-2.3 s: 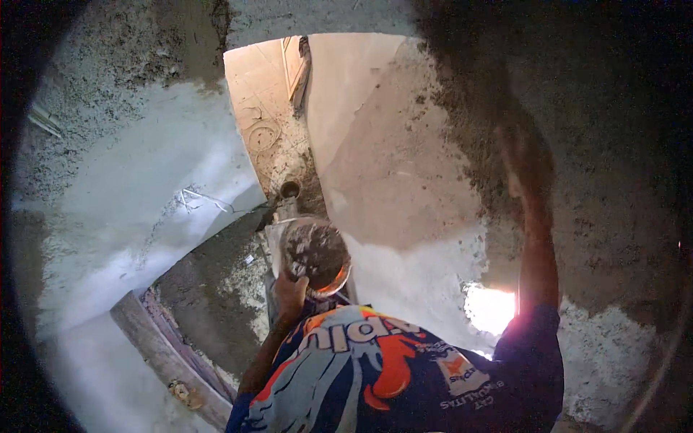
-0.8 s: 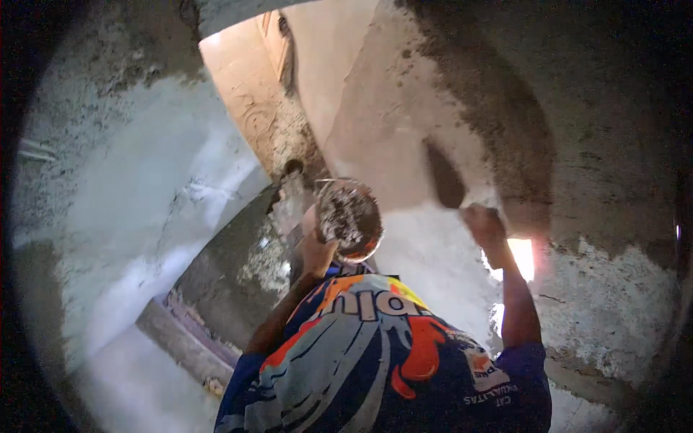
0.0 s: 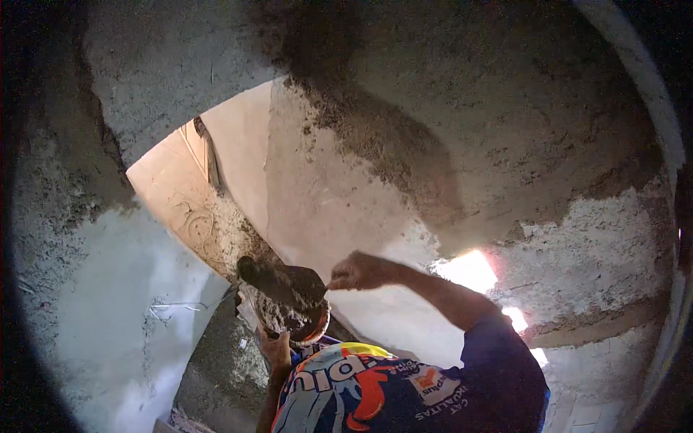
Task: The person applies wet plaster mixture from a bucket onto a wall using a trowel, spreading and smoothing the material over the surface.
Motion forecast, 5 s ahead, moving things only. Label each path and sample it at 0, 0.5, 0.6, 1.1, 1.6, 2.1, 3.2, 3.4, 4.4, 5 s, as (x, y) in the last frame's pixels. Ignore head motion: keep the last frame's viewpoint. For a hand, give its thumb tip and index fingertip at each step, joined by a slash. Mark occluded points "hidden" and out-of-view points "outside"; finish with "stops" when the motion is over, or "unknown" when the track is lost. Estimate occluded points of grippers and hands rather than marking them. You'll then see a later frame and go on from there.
orange plaster bucket: (292, 316) (288, 298) (290, 305) (304, 304) (286, 307) (296, 303) (295, 307) (303, 306) (303, 307) (312, 303)
pointed metal trowel: (292, 284) (334, 256) (313, 283) (314, 318) (263, 235) (389, 206) (280, 236) (437, 167) (323, 318) (457, 55)
left hand: (276, 334)/(255, 328) (280, 321)/(266, 313) (280, 324)/(267, 317) (296, 334)/(282, 326) (284, 332)/(266, 325) (292, 322)/(280, 311) (280, 326)/(275, 320) (291, 324)/(280, 318) (295, 332)/(286, 325) (300, 321)/(293, 311)
right hand: (328, 288)/(334, 284) (365, 275)/(361, 275) (348, 302)/(350, 295) (336, 328)/(338, 323) (335, 230)/(339, 222) (415, 244)/(415, 245) (370, 223)/(371, 209) (412, 216)/(414, 217) (343, 328)/(352, 326) (499, 134)/(485, 127)

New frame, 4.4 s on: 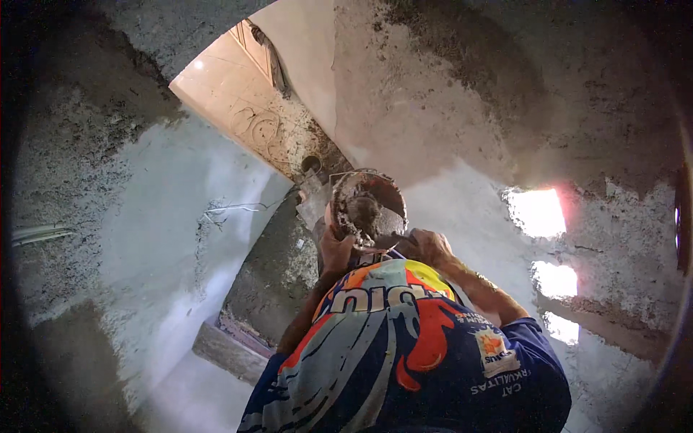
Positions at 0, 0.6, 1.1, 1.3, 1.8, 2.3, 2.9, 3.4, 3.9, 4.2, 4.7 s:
orange plaster bucket: (367, 210) (377, 207) (381, 204) (388, 211) (384, 204) (389, 212) (377, 217) (373, 213) (380, 207) (368, 204) (360, 199)
pointed metal trowel: (386, 225) hidden (589, 67) hidden hidden (575, 150) (417, 162) (389, 224) (405, 198) (388, 62) (455, 214)
left hand: (353, 236)/(345, 227) (360, 224)/(355, 213) (361, 220)/(348, 203) (375, 226)/(361, 204) (367, 221)/(357, 197) (370, 225)/(356, 201) (363, 237)/(354, 232) (365, 238)/(354, 230) (355, 229)/(339, 209) (350, 224)/(338, 208) (339, 221)/(336, 208)
right hand: (404, 240)/(414, 240) (611, 71)/(595, 58) (604, 141)/(616, 113) unknown

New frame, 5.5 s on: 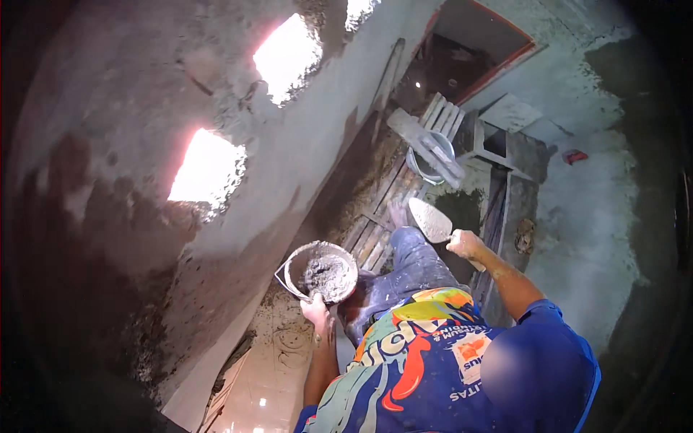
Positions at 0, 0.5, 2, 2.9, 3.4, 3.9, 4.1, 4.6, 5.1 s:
orange plaster bucket: (321, 273) (338, 225) (377, 183) (375, 189) (377, 195) (378, 200) stops
pointed metal trowel: (431, 222) (427, 155) (420, 184) (411, 191) (385, 203) (381, 203) (383, 207) (383, 218) (397, 203)
left hand: (316, 295)/(308, 292) (329, 247)/(324, 249) (374, 191)/(366, 186) (367, 199)/(363, 194) (371, 212)/(366, 205) (370, 220)/(363, 216) (370, 224)/(364, 221) (372, 223)/(366, 219) (376, 217)/(370, 214)
right hand: (451, 250)/(453, 247) (433, 177)/(439, 173) (439, 196)/(439, 193) (430, 203)/(431, 198) (390, 218)/(392, 216) (388, 213)/(391, 211) (399, 215)/(400, 211) (388, 228)/(391, 231) (403, 215)/(405, 211)

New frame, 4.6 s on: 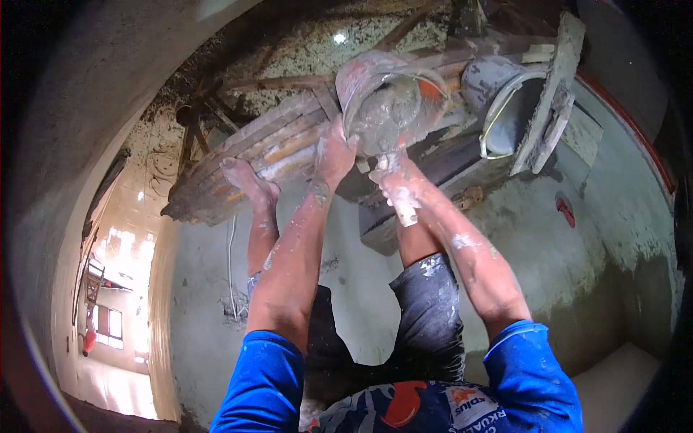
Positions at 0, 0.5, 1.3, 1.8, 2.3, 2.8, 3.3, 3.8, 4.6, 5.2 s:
orange plaster bucket: (392, 103) (401, 101) (395, 108) (387, 107) (397, 105) (392, 102) (391, 104) (388, 106) (451, 100) (438, 91)
pointed metal trowel: (387, 139) (426, 122) (414, 133) (424, 117) (400, 129) (391, 135) (389, 129) (377, 138) (501, 125) (503, 130)
left hand: (358, 135)/(348, 115) (376, 135)/(365, 112) (369, 134)/(355, 106) (356, 114)/(342, 109) (374, 110)/(357, 104) (366, 105)/(348, 99) (369, 110)/(354, 102) (367, 107)/(351, 99) (443, 95)/(425, 83) (426, 79)/(407, 76)
right hand: (384, 171)/(384, 175) (421, 153)/(429, 147) (404, 165)/(407, 169) (426, 164)/(431, 158) (429, 166)/(431, 160) (399, 179)/(404, 175) (420, 165)/(423, 156) (375, 174)/(380, 175) (495, 145)/(501, 142) (499, 176)/(506, 170)

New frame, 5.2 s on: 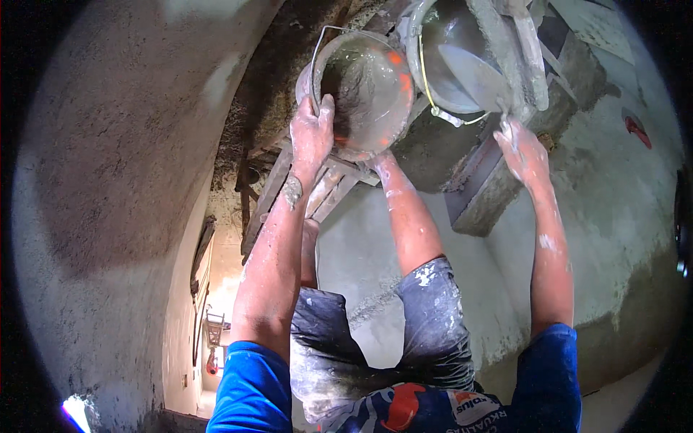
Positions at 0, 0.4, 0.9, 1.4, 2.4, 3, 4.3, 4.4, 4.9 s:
orange plaster bucket: (356, 95) (350, 98) (357, 98) (291, 197) (215, 419) (256, 408) (250, 424) (254, 416) outside
pointed metal trowel: (478, 79) (471, 81) (401, 90) (314, 144) (213, 397) outside outside hidden outside
left hand: (328, 98)/(321, 103) (322, 100)/(313, 100) (334, 112)/(322, 100) (285, 234)/(281, 214) (236, 424)/(230, 416) (280, 410)/(274, 409) (273, 428)/(263, 420) (278, 420)/(268, 413) outside
right hand: (497, 136)/(507, 123) (499, 137)/(500, 129) (415, 132)/(420, 123) (379, 203)/(383, 187) (232, 422)/(224, 409) outside outside unknown

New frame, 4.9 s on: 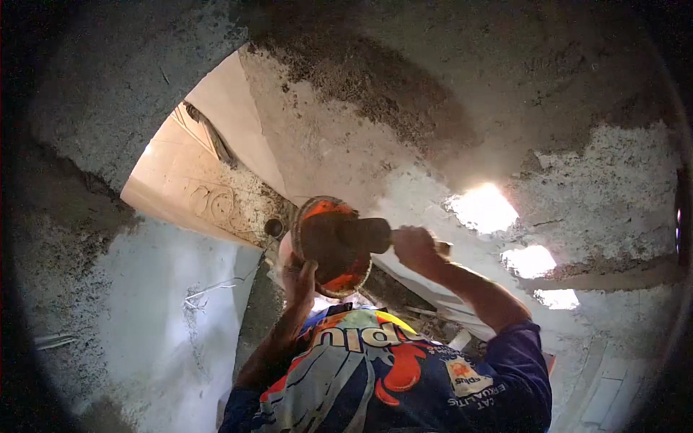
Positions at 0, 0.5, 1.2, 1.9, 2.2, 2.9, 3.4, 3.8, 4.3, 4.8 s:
orange plaster bucket: (327, 247) (332, 257) (327, 269) (325, 267) (329, 273) (308, 242) (234, 231) (238, 222) (238, 205) (230, 230)
pointed metal trowel: (363, 235) (390, 243) (445, 123) (531, 91) (580, 111) (332, 241) (233, 42) (279, 100) (270, 204) outside
left hand: (313, 261)/(304, 243) (313, 271)/(304, 251) (305, 291)/(297, 278) (323, 296)/(310, 277) (318, 288)/(308, 279) (292, 255)/(283, 242) (227, 247)/(218, 237) (225, 243)/(218, 230) (228, 224)/(222, 212) (219, 251)/(211, 242)
right hand: (396, 248)/(399, 244) (430, 254)/(429, 255) (496, 155)/(494, 150) (597, 160)/(582, 148) (589, 160)/(581, 160) (359, 245)/(364, 238) (289, 43)/(295, 52) (311, 115)/(321, 105) (289, 202)/(303, 194) outside

